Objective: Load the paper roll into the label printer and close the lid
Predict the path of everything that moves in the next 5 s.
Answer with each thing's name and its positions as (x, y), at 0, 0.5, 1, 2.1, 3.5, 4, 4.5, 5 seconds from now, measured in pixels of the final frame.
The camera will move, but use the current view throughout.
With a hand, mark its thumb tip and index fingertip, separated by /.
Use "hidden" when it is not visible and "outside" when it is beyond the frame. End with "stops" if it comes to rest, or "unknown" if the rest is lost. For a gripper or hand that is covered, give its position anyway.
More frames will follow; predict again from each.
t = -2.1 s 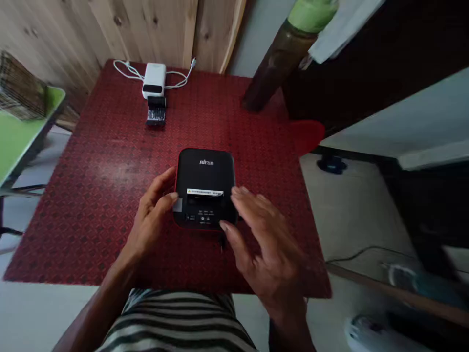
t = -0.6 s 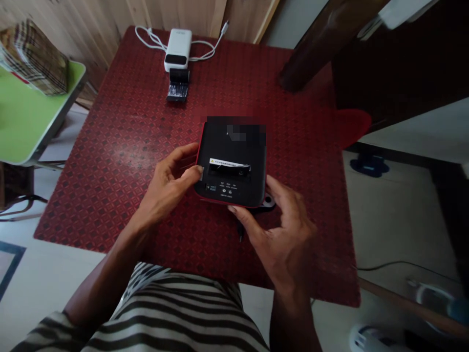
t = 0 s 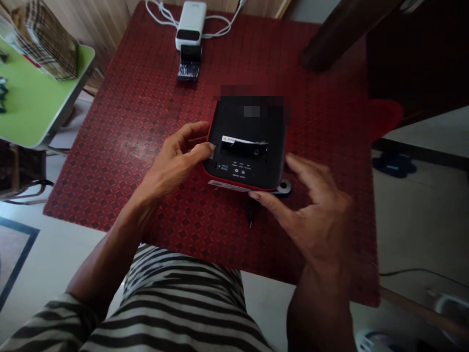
black and red label printer: (246, 146) (246, 144) (248, 141) (244, 135) (247, 132) (248, 129) (246, 130) (240, 131)
black paper roll with white core: hidden hidden (242, 136) hidden (292, 135) stops
black paper roll with white core: (283, 188) (283, 188) (283, 188) (283, 188) (283, 188) (281, 185) (369, 154) (232, 134)
left hand: (215, 146)/(218, 131) (218, 145)/(222, 131) (219, 143)/(219, 126) (216, 152)/(209, 125) (217, 148)/(208, 124) (218, 148)/(211, 123) (217, 149)/(209, 125) (203, 142)/(210, 127)
right hand: (248, 189)/(272, 155) (247, 188)/(272, 154) (250, 187)/(272, 152) (235, 136)/(224, 132) (275, 141)/(279, 134) (273, 198)/(276, 178) (330, 173)/(324, 153) (243, 140)/(232, 145)

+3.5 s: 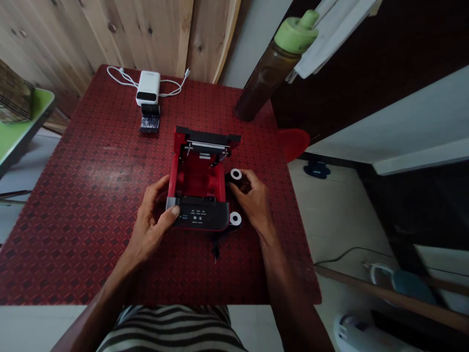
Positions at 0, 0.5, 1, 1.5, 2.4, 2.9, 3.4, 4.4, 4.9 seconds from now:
black and red label printer: (200, 186) (200, 185) (199, 185) (195, 187) (200, 185) (196, 196) (198, 188) stops
black paper roll with white core: (234, 221) (233, 220) (263, 215) (191, 186) (191, 189) hidden hidden hidden hidden
left hand: (178, 203)/(171, 177) (179, 204)/(173, 177) (178, 204)/(172, 177) (166, 200)/(173, 180) (160, 163)/(163, 146) (180, 154)/(180, 159) (178, 195)/(173, 166) (167, 199)/(172, 178) (175, 200)/(174, 178)
right hand: (226, 181)/(229, 173) (232, 229)/(232, 211) (254, 219)/(250, 202) (201, 186)/(193, 190) (194, 195)/(185, 203) (206, 207)/(192, 210) (204, 213)/(196, 211) (222, 229)/(237, 198) (201, 227)/(218, 204)

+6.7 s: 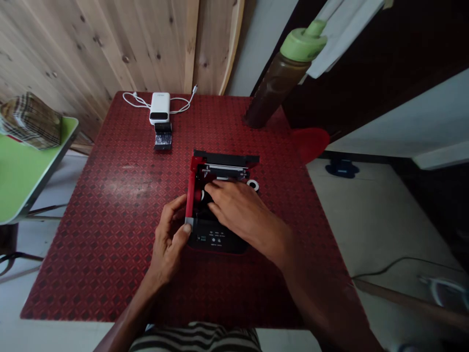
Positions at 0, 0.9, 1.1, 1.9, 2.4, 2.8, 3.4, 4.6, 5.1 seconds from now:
black paper roll with white core: (252, 186) (252, 186) (252, 186) (305, 206) (216, 199) (214, 198) (213, 202) hidden hidden
black paper roll with white core: (207, 197) (252, 238) (249, 237) (253, 240) stops
left hand: (188, 220)/(188, 196) (185, 220)/(183, 196) (186, 220)/(184, 196) (189, 221)/(188, 198) (189, 221)/(189, 199) (190, 223)/(189, 198) (191, 221)/(190, 199) (197, 203)/(185, 183) (199, 204)/(194, 187)
right hand: (212, 199)/(203, 199) (250, 243)/(241, 227) (252, 247)/(243, 225) (289, 213)/(285, 190) (227, 206)/(213, 205) (222, 205)/(209, 205) (224, 200)/(206, 203) (228, 231)/(222, 231) (227, 233)/(221, 228)

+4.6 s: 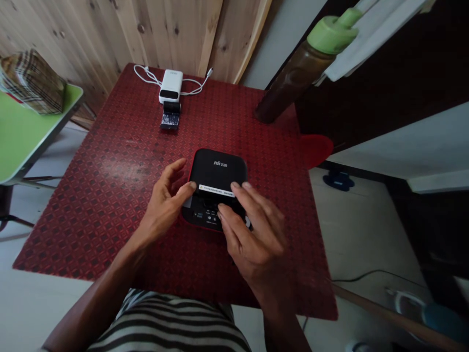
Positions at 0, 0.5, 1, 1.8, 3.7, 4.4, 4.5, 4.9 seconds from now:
black paper roll with white core: hidden hidden hidden (216, 185) hidden (251, 184) stops
left hand: (198, 180)/(189, 161) (201, 181)/(197, 166) (189, 196)/(191, 178) (194, 196)/(195, 182) (203, 223)/(190, 178) stops
right hand: (225, 210)/(219, 209) (224, 212)/(219, 207) (236, 238)/(258, 207) (221, 229)/(256, 198) unknown

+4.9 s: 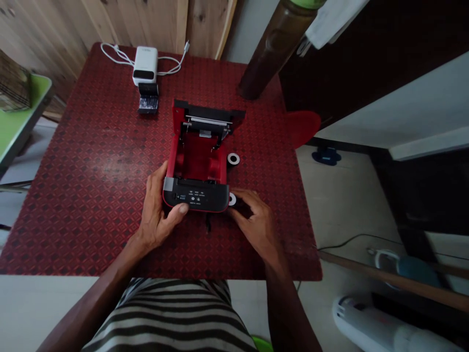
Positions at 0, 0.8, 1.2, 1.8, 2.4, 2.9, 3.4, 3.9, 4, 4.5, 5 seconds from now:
black and red label printer: (199, 164) (197, 164) (197, 164) (196, 161) (196, 168) (198, 167) (197, 167) (199, 171) (198, 172) (199, 177) (200, 177)
black paper roll with white core: (232, 200) (189, 164) (189, 164) (188, 164) hidden hidden hidden hidden hidden hidden hidden
left hand: (186, 206)/(170, 161) (189, 206)/(170, 161) (187, 206)/(169, 161) (167, 130)/(172, 100) (179, 148)/(172, 135) (178, 170)/(175, 144) (179, 173)/(176, 147) (169, 179)/(172, 155) (172, 185)/(172, 156) stops
right hand: (229, 207)/(223, 195) (201, 163)/(195, 171) (205, 162)/(193, 170) (199, 176)/(190, 187) (201, 191)/(196, 198) (198, 188)/(198, 195) (203, 194)/(200, 195) (214, 210)/(224, 185) (212, 212)/(221, 185) (215, 218)/(222, 191) (216, 219)/(224, 189)

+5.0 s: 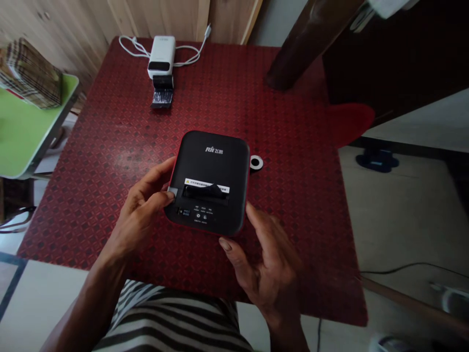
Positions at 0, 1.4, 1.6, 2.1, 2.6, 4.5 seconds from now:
black and red label printer: (210, 183) (209, 174) (208, 170) (210, 172) (209, 174) (207, 175)
black paper roll with white core: (255, 163) (255, 163) (255, 163) (255, 163) (255, 163) (271, 187)
black paper roll with white core: hidden (205, 165) (204, 171) (285, 215) (255, 207) (237, 218)
left hand: (177, 191)/(180, 158) (170, 184)/(184, 170) stops
right hand: (224, 235)/(238, 200) (212, 168)/(203, 167) (215, 176)/(202, 169) (271, 220)/(274, 203) (251, 213)/(245, 199) (253, 200)/(255, 176)

